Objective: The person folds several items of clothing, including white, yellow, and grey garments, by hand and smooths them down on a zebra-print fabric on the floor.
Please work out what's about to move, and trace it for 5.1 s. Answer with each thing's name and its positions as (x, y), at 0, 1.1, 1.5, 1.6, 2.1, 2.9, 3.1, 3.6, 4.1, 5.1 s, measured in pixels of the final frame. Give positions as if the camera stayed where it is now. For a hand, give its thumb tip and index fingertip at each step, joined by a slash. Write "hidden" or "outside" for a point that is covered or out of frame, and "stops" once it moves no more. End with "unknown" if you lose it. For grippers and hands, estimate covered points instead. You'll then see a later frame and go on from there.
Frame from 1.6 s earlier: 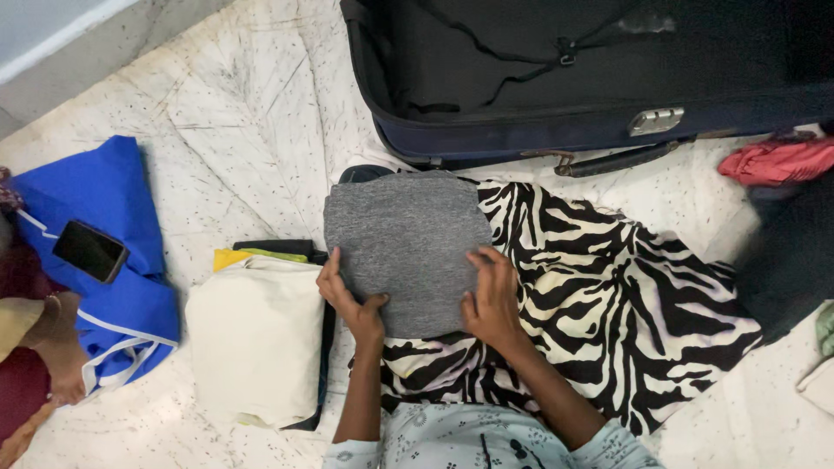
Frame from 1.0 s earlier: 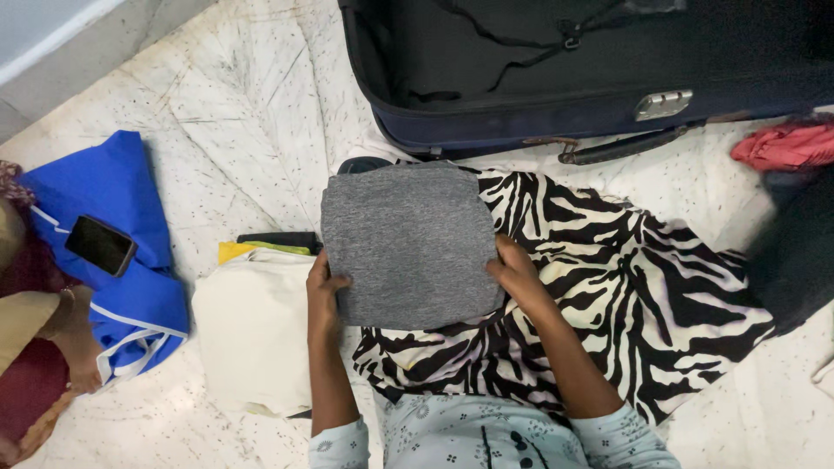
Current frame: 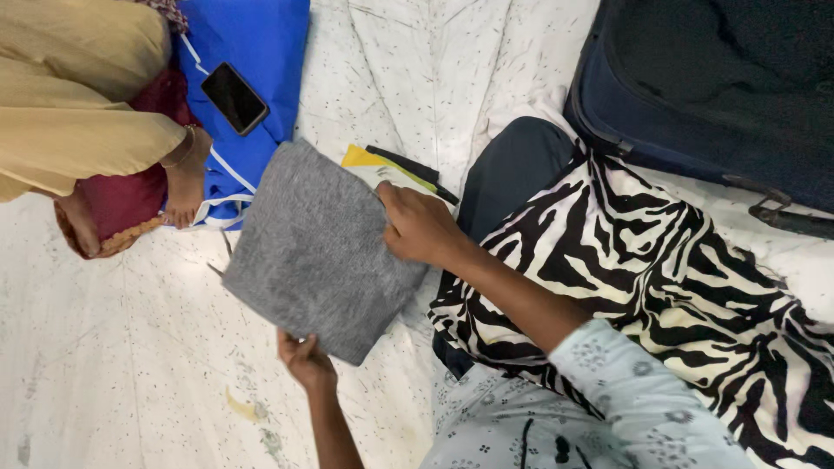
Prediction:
folded heather-grey garment: (326, 250) (392, 265) stops
folded charcoal trousers: outside outside outside outside outside outside outside (669, 359) (659, 340) (654, 341)
left hand: (317, 335)/(292, 307) (421, 269)/(441, 229) (650, 348)/(707, 351) (652, 365)/(705, 364) (660, 369)/(708, 372) (656, 352)/(706, 357) (710, 340)/(739, 334) (576, 287)/(595, 293) (576, 293)/(597, 288) (589, 302)/(600, 297)
right hand: (393, 227)/(387, 194) outside outside outside outside outside outside (761, 460)/(786, 405) (708, 402)/(773, 376) (616, 405)/(618, 370)

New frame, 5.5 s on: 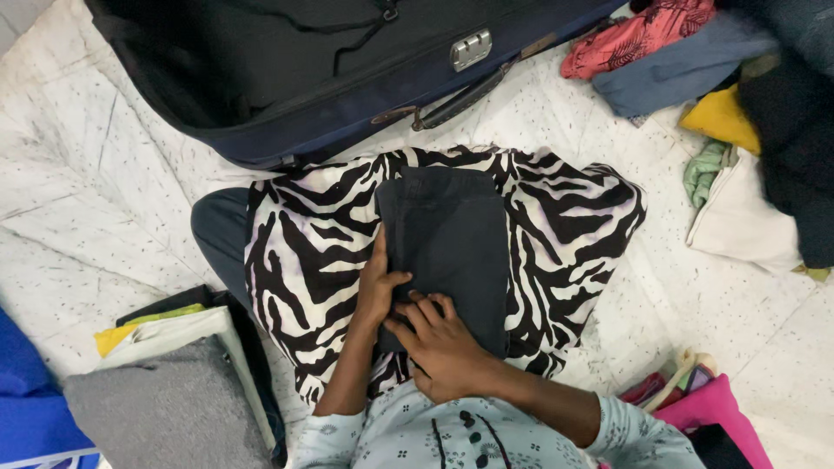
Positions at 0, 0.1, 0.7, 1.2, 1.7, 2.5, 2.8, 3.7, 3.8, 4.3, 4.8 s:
folded charcoal trousers: (446, 254) (449, 254) (471, 283) (447, 301) (443, 285) (450, 278) (453, 272) (454, 285) (454, 283) (449, 275) (481, 296)
left hand: (404, 273)/(383, 214) (410, 277)/(389, 212) (446, 294)/(510, 215) (397, 268)/(456, 229) (384, 259)/(405, 224) (437, 312)/(438, 259) (414, 319)/(415, 267) (396, 283)/(404, 234) (378, 282)/(387, 234) (334, 315)/(354, 265) (313, 296)/(327, 247)
right hand: (420, 369)/(393, 328) (432, 362)/(397, 345) (503, 257)/(485, 186) (487, 258)/(513, 235) (498, 230)/(523, 220) (444, 303)/(451, 253) (500, 302)/(500, 251) (492, 246)/(498, 209) (501, 239)/(504, 208) (369, 255)/(383, 217) (403, 278)/(410, 258)

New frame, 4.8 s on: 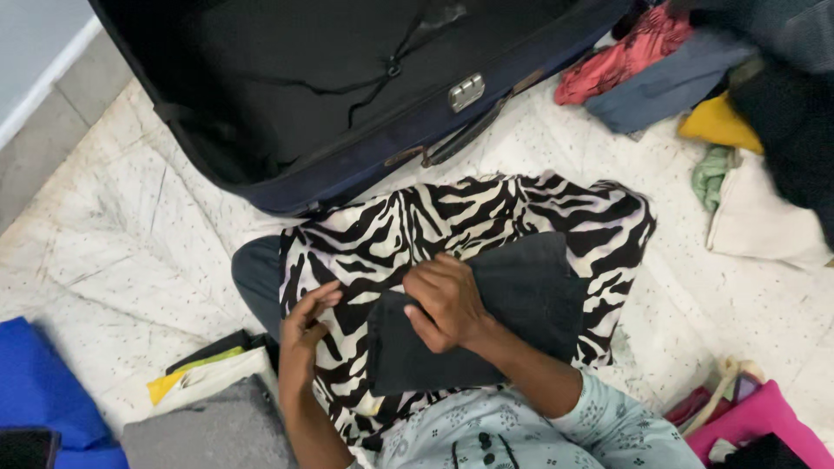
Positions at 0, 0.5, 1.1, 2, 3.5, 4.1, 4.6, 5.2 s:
folded charcoal trousers: (480, 319) (496, 311) (442, 300) (460, 292) (461, 291) (450, 291) stops
left hand: (327, 331)/(337, 284) (376, 272)/(383, 260) (360, 330)/(327, 278) (365, 320)/(354, 264) (421, 304)/(425, 248) (403, 288)/(400, 251) stops
right hand: (408, 307)/(413, 289) (618, 253)/(572, 266) (546, 231)/(513, 223) (533, 244)/(523, 229) (458, 301)/(459, 251) (489, 272)/(490, 234) stops

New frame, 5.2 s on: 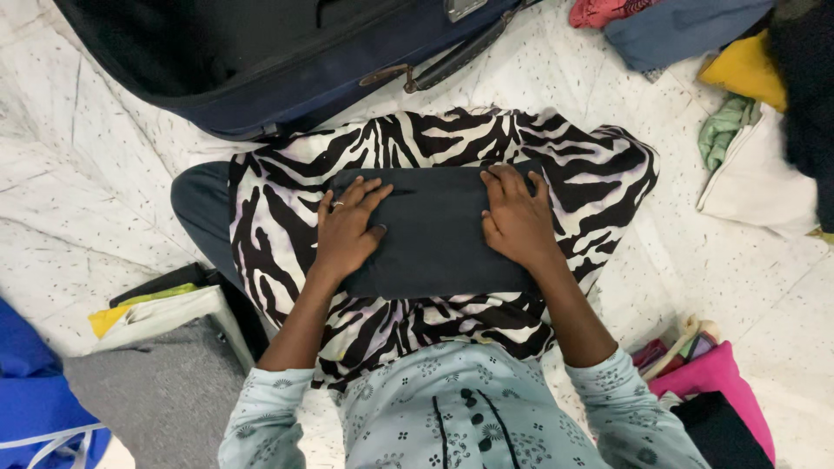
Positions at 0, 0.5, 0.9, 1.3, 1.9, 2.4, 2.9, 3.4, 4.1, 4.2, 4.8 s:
folded charcoal trousers: (438, 231) (444, 231) (443, 232) (440, 229) (450, 225) (454, 234) (460, 236) (430, 244) (269, 243) (270, 245) (259, 254)
left hand: (385, 227)/(389, 183) (403, 230)/(406, 186) (403, 228)/(407, 187) (415, 271)/(421, 214) (407, 282)/(413, 235) (399, 283)/(435, 242) (446, 275)/(492, 227) (402, 277)/(422, 204) (147, 314)/(150, 278) (160, 307)/(153, 275) (161, 305)/(147, 281)
right hand: (485, 214)/(487, 172) (427, 233)/(428, 189) (489, 213)/(493, 169) (432, 251)/(442, 200) (536, 267)/(527, 228) (548, 248)/(565, 212) (566, 257)/(558, 209) (525, 268)/(488, 231) (326, 289)/(289, 273) (360, 252)/(326, 230) (373, 244)/(352, 199)

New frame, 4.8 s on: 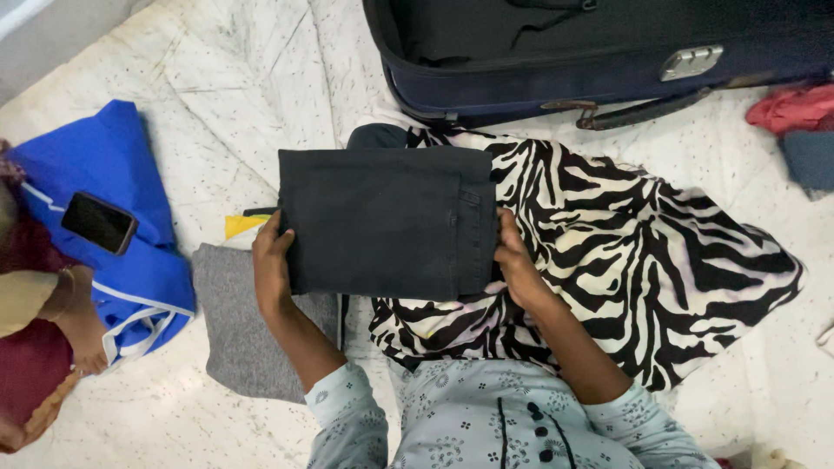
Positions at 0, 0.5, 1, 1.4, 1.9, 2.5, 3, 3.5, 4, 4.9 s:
folded charcoal trousers: (387, 223) (512, 215) (561, 253) (567, 254) (566, 256) (562, 252) (554, 259) (560, 261) (573, 255) (562, 261)
left hand: (291, 232)/(284, 207) (393, 243)/(393, 191) (450, 260)/(469, 206) (538, 283)/(562, 231) (511, 293)/(538, 241) (522, 267)/(546, 216) (514, 239)/(533, 195) (507, 238)/(529, 197) (511, 299)/(543, 250) (517, 232)/(542, 192)
right hand: (491, 256)/(484, 208) (630, 271)/(646, 225) (658, 287)/(675, 251) (562, 275)/(596, 227) (585, 297)/(604, 250) (538, 270)/(559, 223) (609, 246)/(623, 209) (631, 259)/(664, 225) (592, 309)/(613, 265) (569, 246)/(586, 209)

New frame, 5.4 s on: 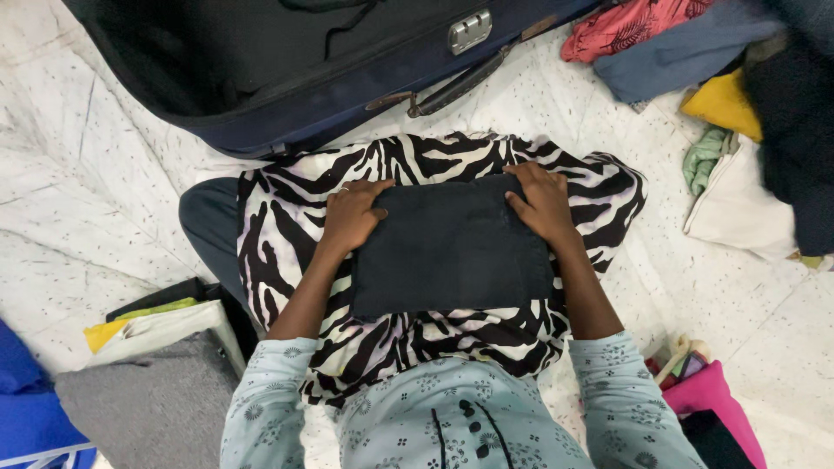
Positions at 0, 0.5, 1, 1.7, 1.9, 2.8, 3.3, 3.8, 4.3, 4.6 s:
folded charcoal trousers: (451, 245) (451, 248) (450, 251) (454, 258) (458, 258) (485, 270) (437, 257) (439, 244) (424, 238) (431, 236)
left hand: (387, 217)/(391, 183) (387, 218)/(393, 186) (382, 210)/(394, 189) (380, 221)/(392, 202) (351, 225)/(370, 203) (364, 258)/(354, 208) (351, 265)/(320, 200) (354, 267)/(331, 201) (354, 271)/(346, 196) (415, 258)/(423, 210)
right hand: (507, 198)/(507, 170) (507, 197)/(510, 177) (504, 196)/(507, 175) (405, 211)/(408, 202) (409, 211)/(415, 207) (521, 170)/(508, 198) (557, 213)/(541, 180) (527, 217)/(536, 172) (505, 225)/(517, 182) (426, 251)/(434, 201)

